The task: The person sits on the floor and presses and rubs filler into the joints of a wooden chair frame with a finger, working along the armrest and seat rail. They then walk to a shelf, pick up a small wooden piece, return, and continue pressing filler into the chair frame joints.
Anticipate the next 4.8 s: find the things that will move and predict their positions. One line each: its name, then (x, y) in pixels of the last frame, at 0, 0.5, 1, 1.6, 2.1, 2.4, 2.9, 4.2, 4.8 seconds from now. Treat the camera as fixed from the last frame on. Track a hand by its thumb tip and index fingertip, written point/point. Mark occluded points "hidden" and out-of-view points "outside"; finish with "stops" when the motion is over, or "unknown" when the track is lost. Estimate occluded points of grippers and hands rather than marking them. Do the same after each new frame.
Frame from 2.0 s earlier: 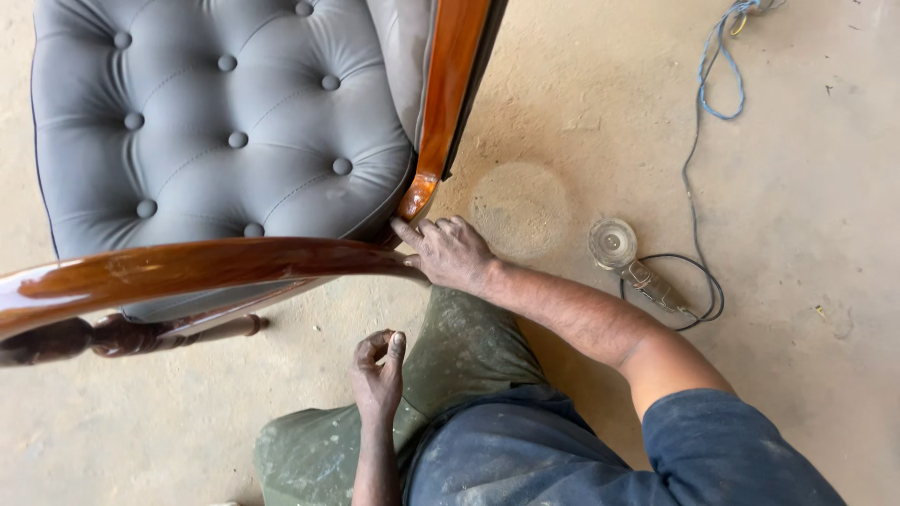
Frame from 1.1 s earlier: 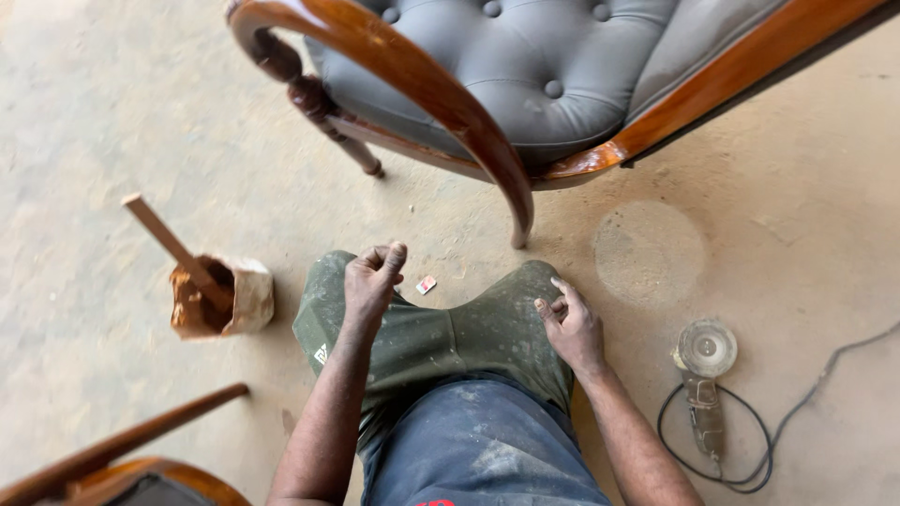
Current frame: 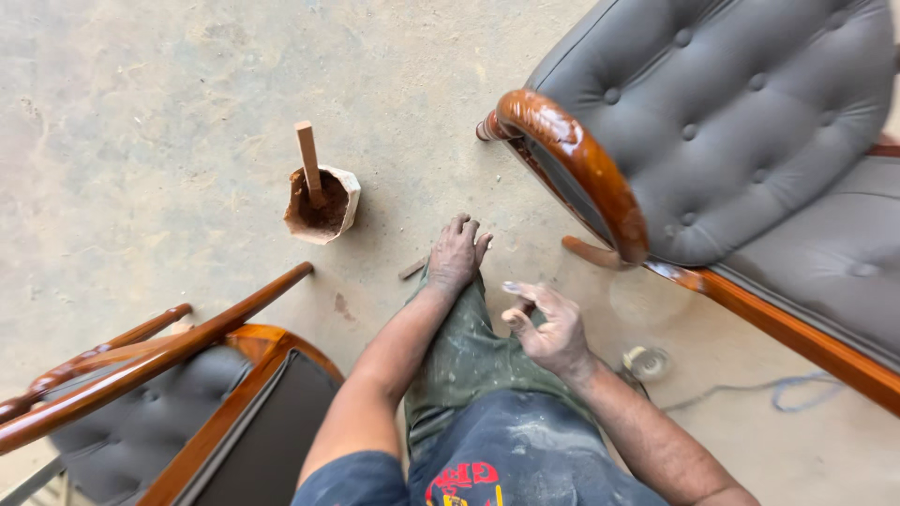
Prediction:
left hand: (490, 238)/(477, 226) (439, 225)/(428, 232) outside outside outside outside outside outside outside
right hand: (504, 317)/(511, 288) (720, 324)/(706, 283) outside outside outside outside outside outside outside

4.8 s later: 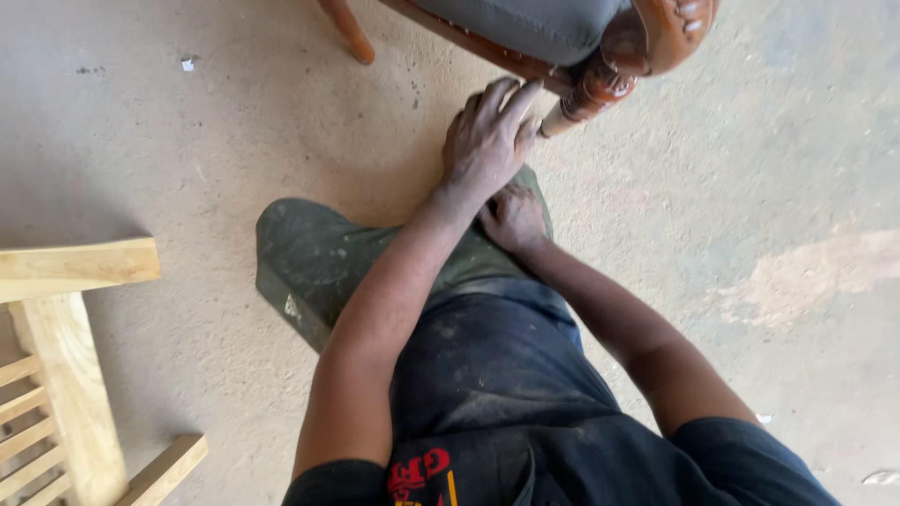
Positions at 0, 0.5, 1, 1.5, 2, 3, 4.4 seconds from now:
left hand: (535, 124)/(535, 78) (536, 114)/(546, 71) (523, 122)/(538, 76) (509, 114)/(526, 71) (498, 103)/(523, 57) (460, 90)/(487, 47) (424, 71)/(448, 23)
right hand: (472, 203)/(486, 194) (479, 193)/(491, 178) (481, 195)/(490, 181) (477, 191)/(490, 172) (475, 188)/(485, 182) stops

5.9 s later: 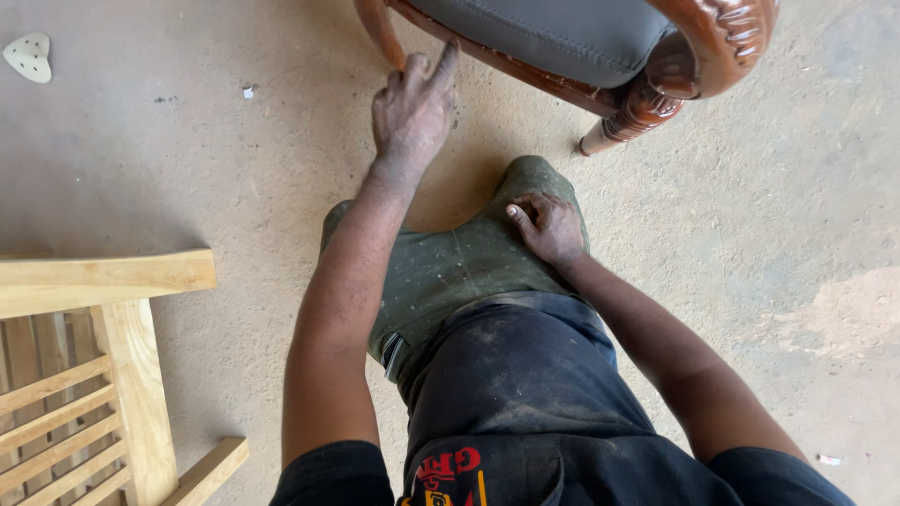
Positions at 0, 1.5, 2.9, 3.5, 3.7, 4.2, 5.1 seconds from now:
left hand: (451, 96)/(447, 42) (425, 63)/outside (503, 131)/(539, 86) (552, 134)/(591, 90) (546, 130)/(588, 91) (522, 119)/(566, 83) (528, 117)/(579, 90)

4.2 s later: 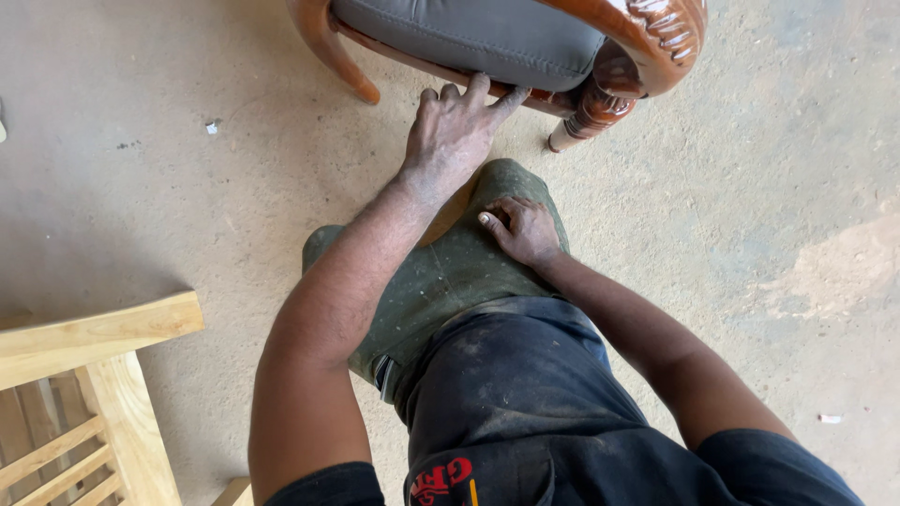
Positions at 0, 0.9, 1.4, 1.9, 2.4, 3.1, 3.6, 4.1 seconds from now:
left hand: (482, 125)/(519, 85) (487, 122)/(533, 90) (488, 125)/(506, 86) (473, 120)/(497, 83) (491, 141)/(503, 89) (554, 150)/(546, 91) (532, 152)/(517, 100) (552, 153)/(541, 123)

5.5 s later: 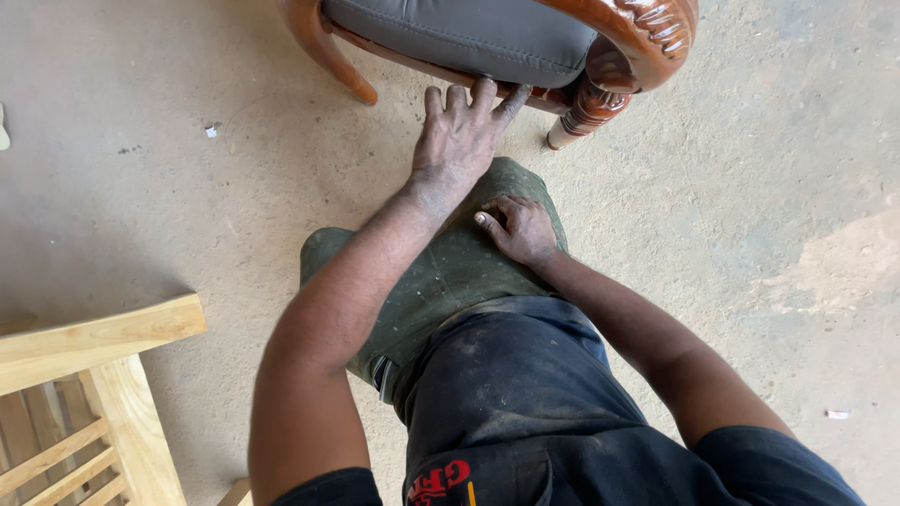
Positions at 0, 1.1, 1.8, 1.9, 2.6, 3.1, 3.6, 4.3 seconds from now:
left hand: (492, 130)/(523, 83) (456, 119)/(477, 78) (518, 128)/(547, 87) (516, 127)/(543, 86) (459, 126)/(472, 80) (470, 118)/(503, 79) (436, 109)/(451, 69) (404, 106)/(398, 56)

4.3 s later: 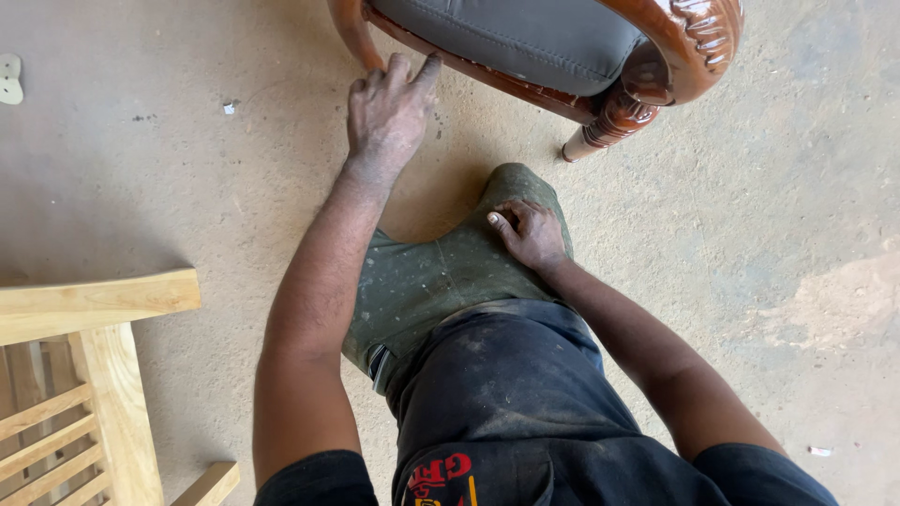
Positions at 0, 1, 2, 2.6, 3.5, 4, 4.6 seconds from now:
left hand: (430, 104)/(430, 55) (405, 89)/(387, 28) (385, 90)/(385, 31) (381, 98)/(393, 46) (398, 80)/(378, 17) (386, 87)/(397, 22) (450, 111)/(458, 59)

